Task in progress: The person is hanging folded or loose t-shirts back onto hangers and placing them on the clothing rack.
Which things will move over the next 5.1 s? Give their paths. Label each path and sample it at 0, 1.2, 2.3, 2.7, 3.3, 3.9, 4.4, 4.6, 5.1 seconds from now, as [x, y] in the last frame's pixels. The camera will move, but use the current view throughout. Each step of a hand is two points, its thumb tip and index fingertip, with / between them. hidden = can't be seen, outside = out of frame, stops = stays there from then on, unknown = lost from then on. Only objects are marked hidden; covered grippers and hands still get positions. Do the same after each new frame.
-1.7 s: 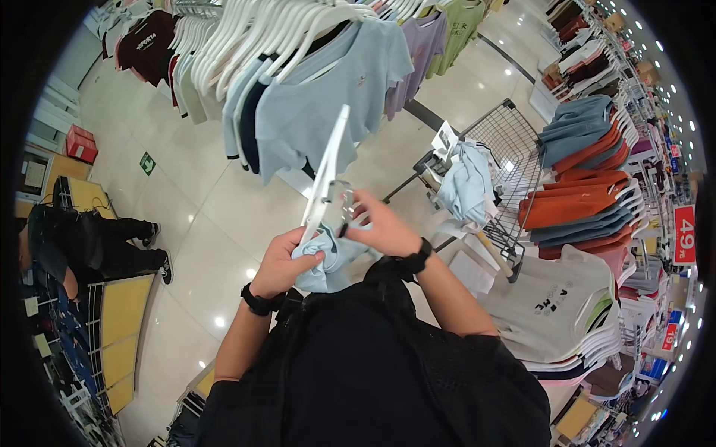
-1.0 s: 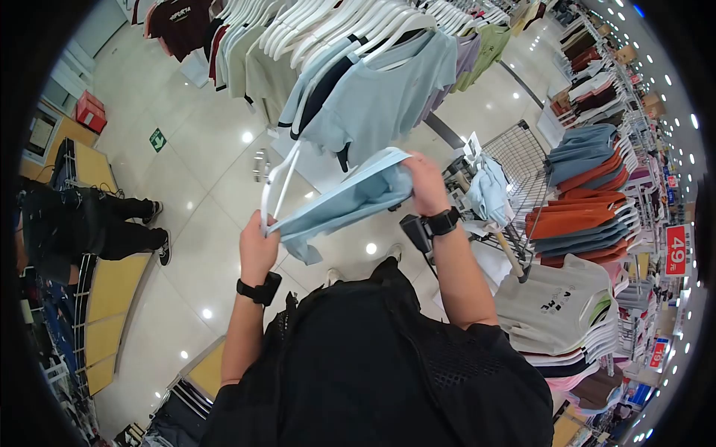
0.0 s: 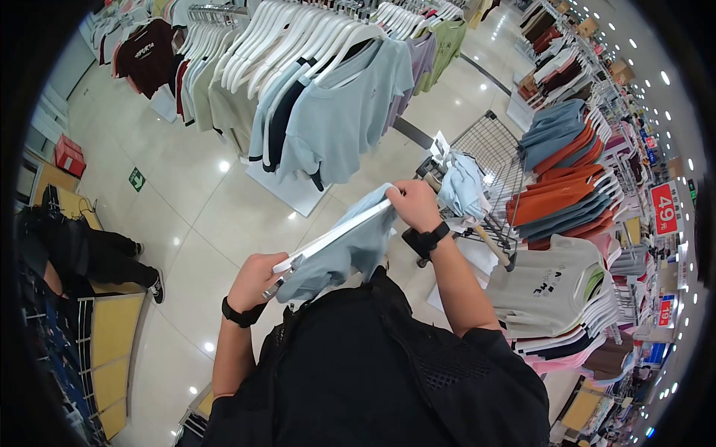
white plastic hanger: [330, 239] [420, 129] [421, 115] [402, 109] [391, 123] [386, 113] [368, 49] [367, 25] [374, 19]
light blue t-shirt: [341, 251] [484, 149] [441, 127] [388, 116] [368, 122] [376, 108] [354, 52] [359, 28] [372, 32]
left hand: [283, 271]/[285, 275] [410, 178]/[397, 172] [336, 134]/[334, 142] [309, 117]/[307, 125] [308, 115]/[304, 124] [322, 130]/[322, 124] [320, 100]/[318, 97] [329, 74]/[330, 67] [337, 58]/[334, 57]
right hand: [388, 193]/[390, 198] [475, 152]/[472, 155] [474, 130]/[478, 142] [471, 133]/[473, 147] [461, 153]/[463, 167] [450, 116]/[453, 129] [438, 91]/[445, 86] [437, 110]/[439, 108] [448, 132]/[448, 132]

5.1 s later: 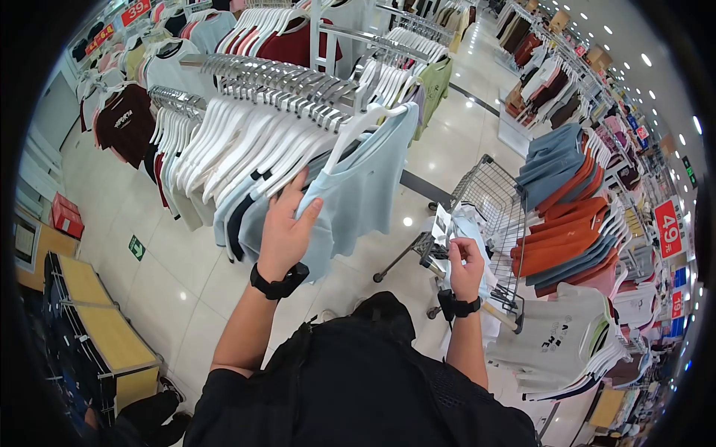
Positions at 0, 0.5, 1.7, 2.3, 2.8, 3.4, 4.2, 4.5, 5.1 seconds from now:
white plastic hanger: [356, 132] [370, 131] [342, 147] [339, 165] stops
light blue t-shirt: [358, 196] [364, 195] [351, 198] [341, 230] stops
left hand: [319, 202]/[314, 190] [330, 195]/[330, 186] [313, 219]/[311, 202] [225, 232]/[226, 209] [236, 220]/[236, 209] [266, 252]/[259, 239] [241, 242]/[243, 221] [251, 248]/[241, 224] [264, 234]/[253, 233]
right hand: [452, 245]/[452, 244] [445, 240]/[445, 240] [439, 244]/[438, 244] [421, 229]/[420, 228] [419, 232]/[419, 233] [401, 232]/[401, 232] [388, 230]/[388, 231] [383, 229]/[383, 229] [403, 237]/[403, 237]

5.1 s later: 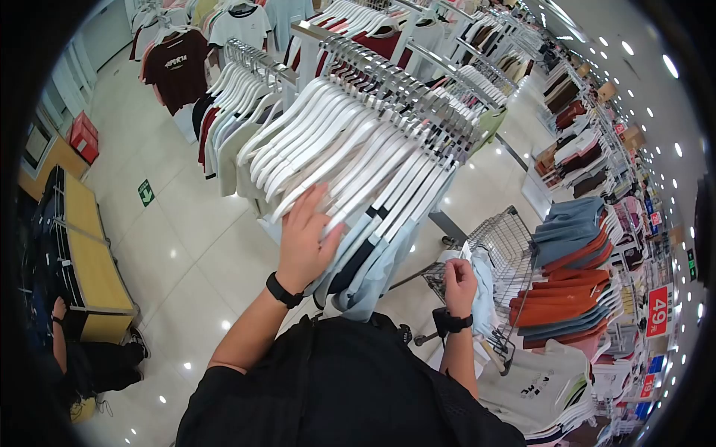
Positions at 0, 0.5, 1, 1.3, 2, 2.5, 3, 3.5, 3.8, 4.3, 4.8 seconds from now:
white plastic hanger: [324, 168] [320, 172] [336, 207] [316, 284] [424, 318] [459, 343] [426, 313] [481, 284] [480, 270] [478, 260] [487, 250]
light blue t-shirt: [483, 291] [483, 291] [483, 291] [483, 291] [483, 291] [483, 291] [483, 291] [483, 291] [483, 291] [499, 287] [480, 292]
left hand: [340, 228]/[328, 224] [344, 211]/[337, 207] [319, 248]/[315, 241] [318, 290]/[316, 286] [413, 348]/[402, 348] [419, 384]/[415, 390] [408, 364]/[409, 351] [465, 326]/[461, 320] [474, 315]/[467, 311] [476, 304]/[470, 309] [491, 301]/[490, 308]
right hand: [447, 265]/[447, 264] [449, 265]/[448, 265] [460, 270]/[459, 271] [481, 278]/[480, 279] [495, 316]/[493, 314] [467, 334]/[466, 331] [481, 336]/[479, 334] [496, 306]/[496, 305] [488, 297]/[487, 294] [513, 295]/[512, 287] [502, 317]/[498, 314]

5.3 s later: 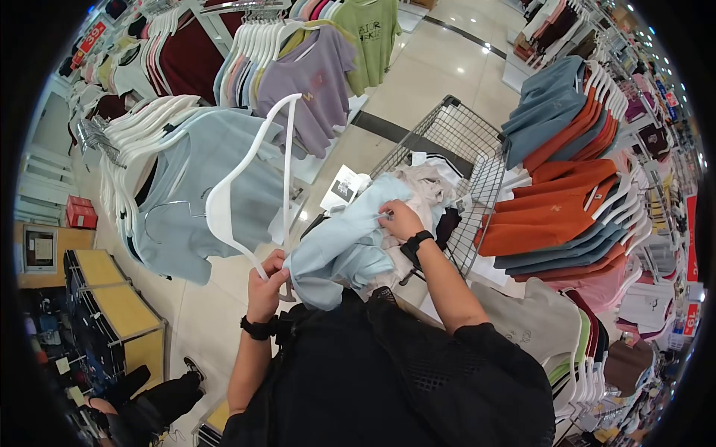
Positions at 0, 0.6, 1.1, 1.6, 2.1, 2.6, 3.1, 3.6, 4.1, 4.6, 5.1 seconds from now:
white plastic hanger: [248, 190] [341, 250] [348, 249] [325, 216] [247, 223] [311, 199] [262, 216] [186, 269] [183, 334] [157, 320] [153, 219]
light blue t-shirt: [341, 240] [358, 238] [360, 239] [352, 250] [353, 248] [333, 242] [298, 237] [259, 286] [239, 320] [217, 314] [221, 228]
left hand: [287, 271]/[290, 275] [286, 289]/[285, 281] [295, 286]/[292, 279] [267, 268]/[257, 251] [331, 250]/[322, 236] [221, 263]/[226, 271] [212, 270]/[196, 254] [184, 330]/[185, 347] [180, 385]/[180, 396] [166, 371]/[170, 378] [150, 286]/[154, 301]
right hand: [380, 223]/[383, 212] [421, 186]/[419, 183] [399, 202]/[401, 199] [390, 195]/[389, 189] [323, 226]/[318, 217] [388, 190]/[388, 182] [322, 207]/[320, 196] [250, 237]/[240, 220] [247, 311]/[244, 296] [270, 320]/[269, 313] [266, 251]/[265, 251]

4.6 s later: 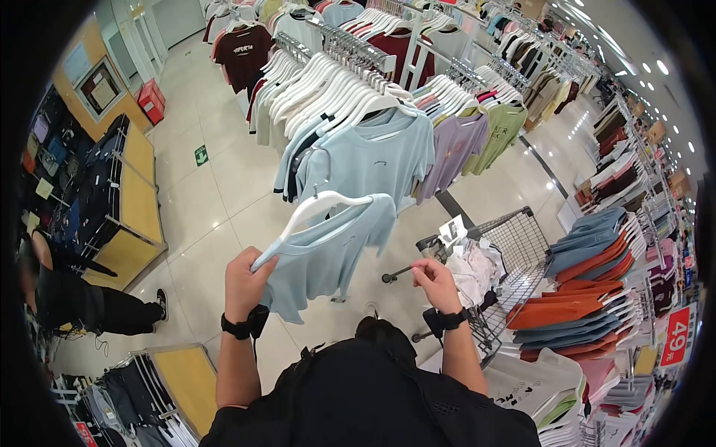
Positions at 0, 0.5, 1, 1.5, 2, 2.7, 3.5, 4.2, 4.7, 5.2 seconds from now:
white plastic hanger: [322, 208] [383, 140] [402, 102] [386, 89] [378, 113] [359, 122] stops
light blue t-shirt: [324, 255] [377, 194] [387, 163] [382, 148] [386, 163] [336, 186] stops
white plastic hanger: hidden hidden hidden hidden hidden hidden [288, 60] [307, 68] [305, 62] [296, 102]
left hand: [275, 259]/[265, 270] [344, 179]/[329, 193] [372, 128]/[365, 124] [343, 110]/[339, 108] [332, 134]/[331, 130] [280, 98]/[280, 94] [263, 81]/[262, 75] [276, 84]/[279, 88] [274, 75]/[278, 80] [262, 117]/[262, 124]
right hand: [414, 271]/[412, 268] [429, 226]/[425, 227] [430, 194]/[426, 196] [405, 177]/[401, 179] [382, 172]/[379, 175] [372, 160]/[369, 160] [340, 166]/[340, 167] [348, 164]/[352, 157] [340, 161]/[345, 157] [337, 179]/[337, 182]

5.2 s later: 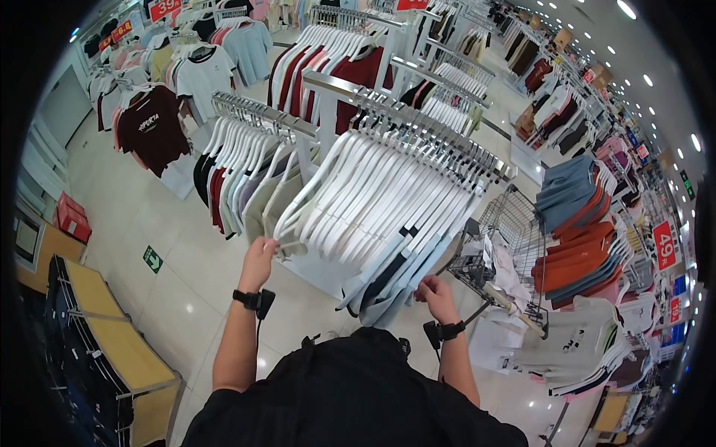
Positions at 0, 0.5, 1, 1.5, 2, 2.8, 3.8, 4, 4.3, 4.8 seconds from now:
white plastic hanger: [308, 201] [270, 348] [461, 299] [495, 273] [508, 234] [521, 244] [522, 257] [517, 254] [499, 290] [493, 359]
pale pink t-shirt: [503, 268] [503, 268] [503, 268] [503, 268] [503, 268] [501, 284] [523, 276] [511, 292] [497, 322] [477, 378]
left hand: [272, 240]/[274, 248] [325, 314]/[309, 318] [450, 310]/[447, 314] [494, 311]/[490, 323] [513, 284]/[512, 267] [506, 277]/[502, 267] [515, 296]/[508, 298] [518, 300]/[513, 299] [510, 338]/[509, 326] [500, 394]/[499, 383]
right hand: [420, 283]/[418, 284] [438, 292]/[434, 291] [512, 338]/[509, 337] [530, 354]/[526, 354] [543, 326]/[539, 326] [526, 281]/[524, 282] [540, 292]/[537, 290] [538, 318]/[535, 313] [531, 336]/[529, 335] [504, 370]/[502, 368]

